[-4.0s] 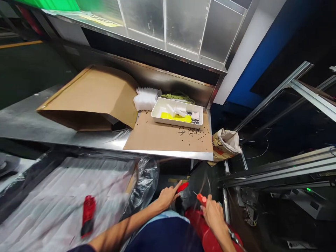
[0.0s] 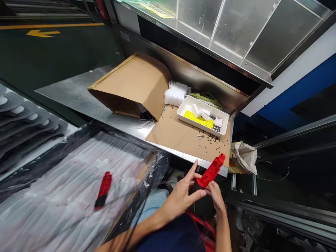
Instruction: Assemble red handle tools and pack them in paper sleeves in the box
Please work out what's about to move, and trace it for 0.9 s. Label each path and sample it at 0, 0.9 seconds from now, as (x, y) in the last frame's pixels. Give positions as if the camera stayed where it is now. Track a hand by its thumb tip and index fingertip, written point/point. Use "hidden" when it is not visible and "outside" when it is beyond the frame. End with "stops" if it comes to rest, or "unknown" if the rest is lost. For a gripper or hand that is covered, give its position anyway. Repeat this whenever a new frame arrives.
left hand: (208, 191)/(203, 164) (184, 214)/(193, 205)

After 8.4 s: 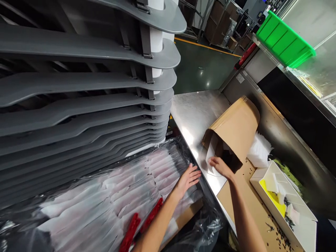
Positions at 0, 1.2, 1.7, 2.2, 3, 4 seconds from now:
red and black handle tool: (152, 214) (152, 224) (165, 218) outside outside outside
white paper sleeve: (212, 152) hidden (189, 189) (261, 219) outside outside
right hand: (206, 160)/(209, 166) (140, 240)/(145, 241) (159, 243)/outside outside outside outside

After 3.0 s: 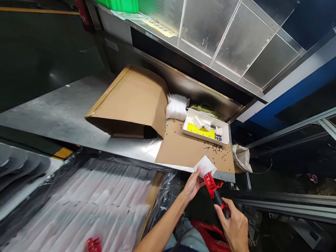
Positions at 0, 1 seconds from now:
red and black handle tool: (215, 193) (199, 190)
white paper sleeve: (205, 167) (195, 178)
left hand: (202, 166)/(205, 170) (195, 183)/(200, 187)
right hand: (218, 206)/(221, 200) (205, 181)/(206, 186)

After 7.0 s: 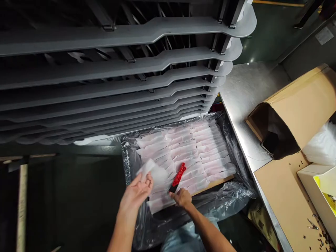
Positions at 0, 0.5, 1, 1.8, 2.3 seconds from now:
red and black handle tool: (177, 178) (185, 181) outside outside outside
white paper sleeve: (152, 174) (173, 173) (267, 190) (318, 245) (313, 240)
left hand: (144, 176)/(145, 173) (168, 172)/(168, 165) (277, 207)/(275, 204) (323, 248)/(308, 238) outside
right hand: (172, 192)/(176, 194) (182, 191)/(183, 194) outside outside outside

